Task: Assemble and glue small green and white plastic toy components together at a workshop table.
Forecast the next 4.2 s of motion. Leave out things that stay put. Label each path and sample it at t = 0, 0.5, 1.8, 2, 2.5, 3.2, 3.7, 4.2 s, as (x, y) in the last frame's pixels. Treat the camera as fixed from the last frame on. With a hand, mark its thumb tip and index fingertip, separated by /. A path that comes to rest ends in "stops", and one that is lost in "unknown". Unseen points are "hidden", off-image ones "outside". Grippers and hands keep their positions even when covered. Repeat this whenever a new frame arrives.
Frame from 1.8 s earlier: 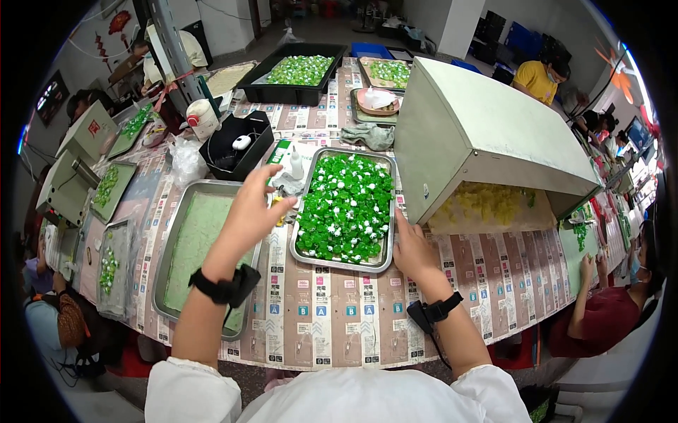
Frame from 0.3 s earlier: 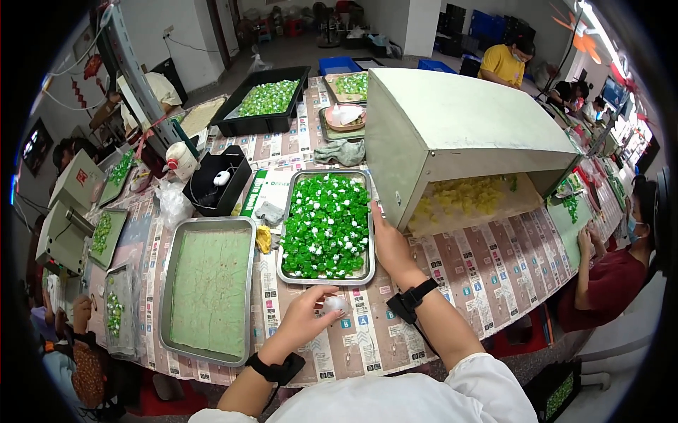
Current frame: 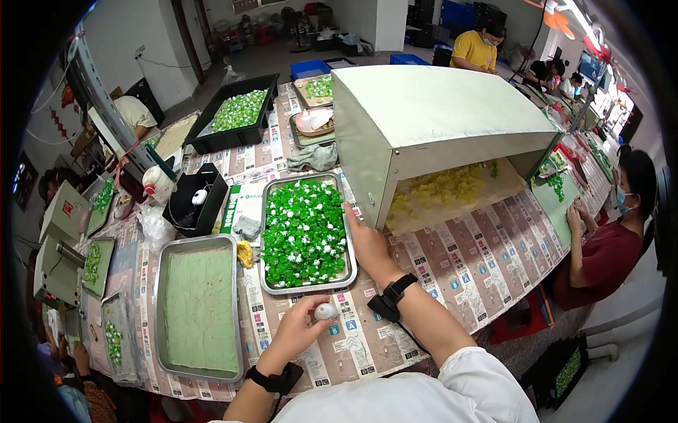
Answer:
blue and yellow lighter: hidden hidden (378, 285) (388, 295) (356, 300) (339, 313) stops
left hand: (330, 321)/(327, 300) (327, 324)/(317, 291) (249, 355)/(237, 333) (248, 356)/(236, 333) (229, 358)/(214, 338) (240, 355)/(230, 337) stops
right hand: (359, 231)/(350, 202) (352, 227)/(347, 201) (379, 286)/(382, 279) (395, 298)/(397, 288) (355, 288)/(355, 308) (342, 300)/(349, 328) stops

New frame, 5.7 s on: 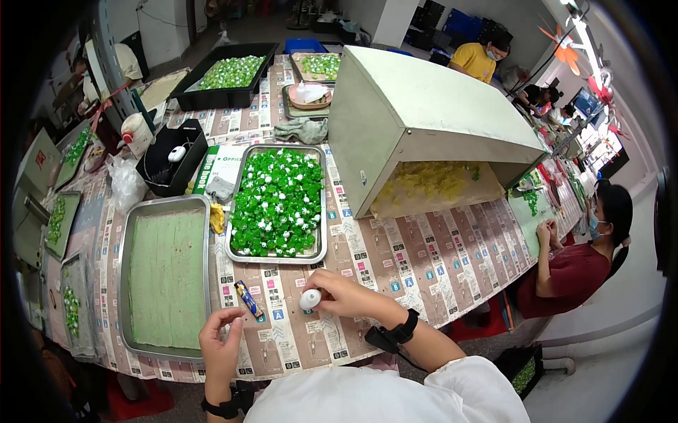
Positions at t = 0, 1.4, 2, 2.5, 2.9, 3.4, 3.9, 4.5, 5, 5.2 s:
white squeeze glue bottle: (310, 299) (376, 203) (372, 232) (383, 195) (380, 199) (314, 279) (309, 276) (307, 276) (340, 255) (337, 257)
blue and yellow lighter: (250, 300) (250, 300) (250, 300) (250, 300) (250, 300) (250, 300) (250, 300) (250, 300) (254, 294) (248, 283)
left hand: (240, 321)/(240, 314) (229, 323)/(230, 318) (222, 323)/(223, 317) (223, 321)/(223, 315) (223, 324)/(223, 318) (221, 335)/(204, 310) (220, 335)/(205, 308) (225, 321)/(210, 297) (267, 314)/(257, 293) (261, 300)/(252, 282)
right hand: (316, 308)/(308, 288) (368, 214)/(380, 204) (372, 244)/(366, 217) (382, 203)/(377, 185) (377, 208)/(376, 190) (318, 290)/(314, 271) (324, 265)/(318, 256) (320, 280)/(317, 257) (341, 265)/(342, 245) (374, 245)/(375, 232)

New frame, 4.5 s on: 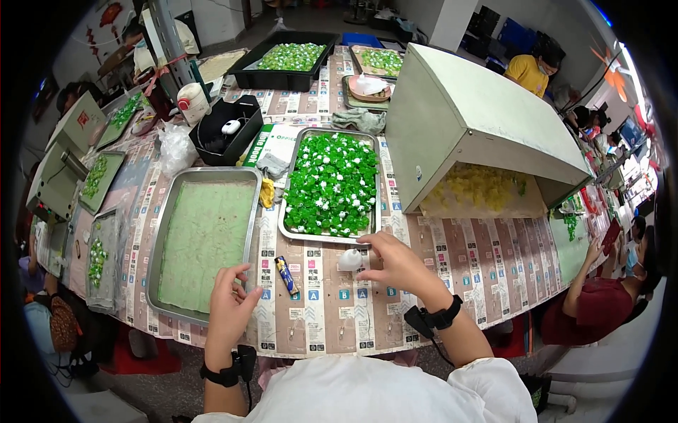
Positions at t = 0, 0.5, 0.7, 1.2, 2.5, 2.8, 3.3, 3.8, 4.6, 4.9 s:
white squeeze glue bottle: (352, 260) (388, 245) (385, 246) (385, 246) (385, 246) (385, 246) (385, 246) (385, 246) (400, 245) (404, 269)
blue and yellow lighter: (286, 275) (294, 271) (291, 259) (288, 262) (292, 258) stops
bunch of small yellow plastic shells: hidden hidden hidden hidden (449, 238) (370, 301) (344, 296) stops
translucent yellow plastic shell: hidden hidden hidden hidden hidden hidden (320, 309) (313, 296) (325, 267) (335, 267)
left hand: (261, 292)/(250, 266) (303, 292)/(297, 270) (300, 277)/(294, 259) (290, 282)/(281, 262) (330, 305)/(327, 285) (339, 317)/(337, 297) (325, 317)/(330, 300) (320, 301)/(321, 294) (321, 258)/(332, 249) (333, 274)/(337, 254)
right hand: (363, 266)/(364, 243) (387, 255)/(391, 235) (421, 241)/(424, 228) (450, 168)/(456, 155) (443, 233)/(441, 226) (368, 303)/(363, 294) (380, 306)/(372, 297) (397, 268)/(402, 242) (391, 258)/(395, 231) (400, 281)/(413, 248)

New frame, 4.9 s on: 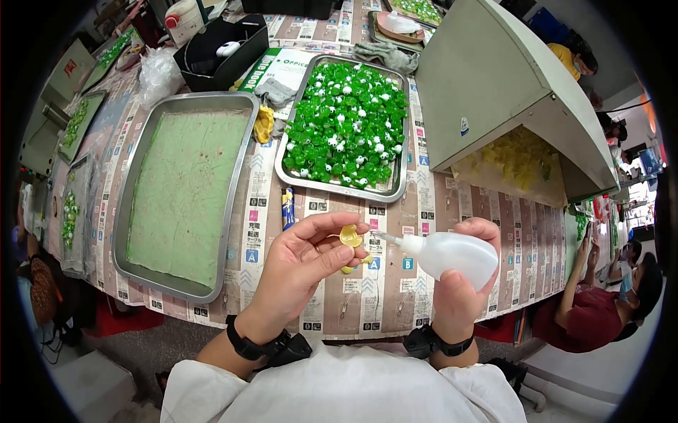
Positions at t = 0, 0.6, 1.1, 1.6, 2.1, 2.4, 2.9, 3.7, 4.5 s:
white squeeze glue bottle: (456, 257) (429, 294) (419, 289) (420, 293) (425, 300) (427, 302) (444, 301) (437, 290) (426, 293)
translucent yellow plastic shell: (351, 236) (350, 264) (342, 261) (346, 262) (350, 269) (349, 269) (346, 269) stops
left hand: (348, 246)/(355, 217) (350, 281)/(348, 245) (343, 279)/(339, 240) (344, 279)/(343, 241) (349, 287)/(350, 249) (350, 286)/(352, 251) (347, 285)/(348, 254) (344, 280)/(347, 240) (343, 283)/(346, 249)
right hand: (448, 273)/(462, 225) (402, 313)/(445, 266) (389, 309)/(433, 260) (390, 313)/(430, 264) (398, 318)/(433, 274) (401, 319)/(435, 275) (417, 318)/(455, 275) (408, 308)/(446, 261) (400, 308)/(432, 264)

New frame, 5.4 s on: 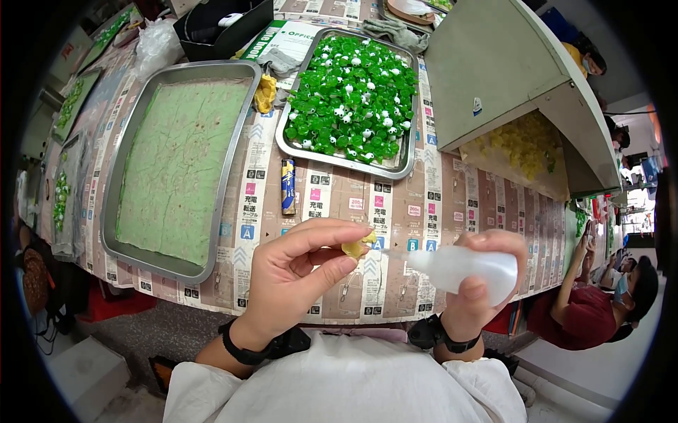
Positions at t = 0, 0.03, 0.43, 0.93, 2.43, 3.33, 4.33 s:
white squeeze glue bottle: (468, 271) (474, 264) (435, 188) (421, 188) stops
translucent yellow plastic shell: (355, 249) (354, 247) (291, 220) (282, 208) (364, 263) (364, 271) (359, 267)
small green and white toy figure: hidden hidden hidden hidden (399, 271) (383, 274) (364, 270)
left hand: (349, 264)/(360, 231) (349, 263)/(359, 230) (294, 237)/(290, 199) (287, 228)/(280, 188) (364, 284)/(369, 239) (365, 292)/(371, 248) (364, 287)/(370, 246)
right hand: (462, 284)/(478, 235) (479, 278)/(488, 230) (432, 192)/(450, 170) (415, 195)/(433, 171) (408, 277)/(413, 259) (392, 282)/(400, 266) (378, 279)/(382, 267)

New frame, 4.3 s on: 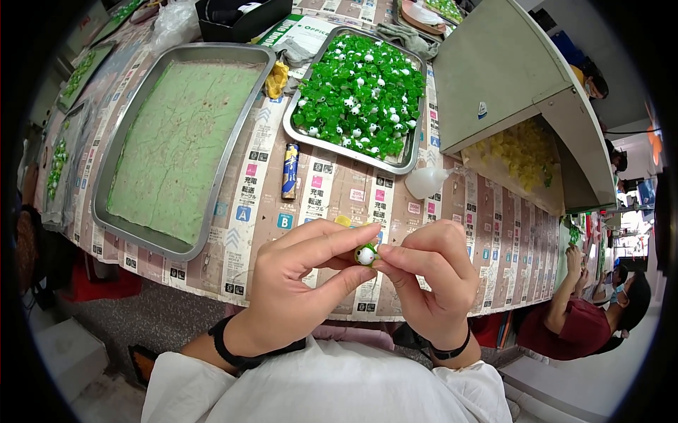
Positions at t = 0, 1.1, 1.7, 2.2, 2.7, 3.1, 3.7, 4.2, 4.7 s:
translucent yellow plastic shell: (361, 252) hidden hidden hidden hidden hidden hidden (362, 274) (364, 276)
small green and white toy figure: (367, 255) (356, 281) (363, 280) (366, 290) (380, 293) (372, 275) (367, 271) (367, 281) (364, 290)
left hand: (365, 275)/(376, 229) (344, 285)/(340, 241) (350, 284)/(343, 246) (354, 292)/(351, 253) (371, 295)/(365, 257) (361, 274)/(359, 244) (357, 273)/(358, 233) (358, 296)/(362, 261) (354, 302)/(352, 278)
right hand: (380, 267)/(387, 251) (362, 294)/(364, 263) (356, 294)/(367, 268) (353, 307)/(369, 279) (359, 311)/(382, 284) (356, 298)/(376, 254) (362, 293)/(372, 248) (370, 295)/(393, 259) (367, 293)/(384, 269)

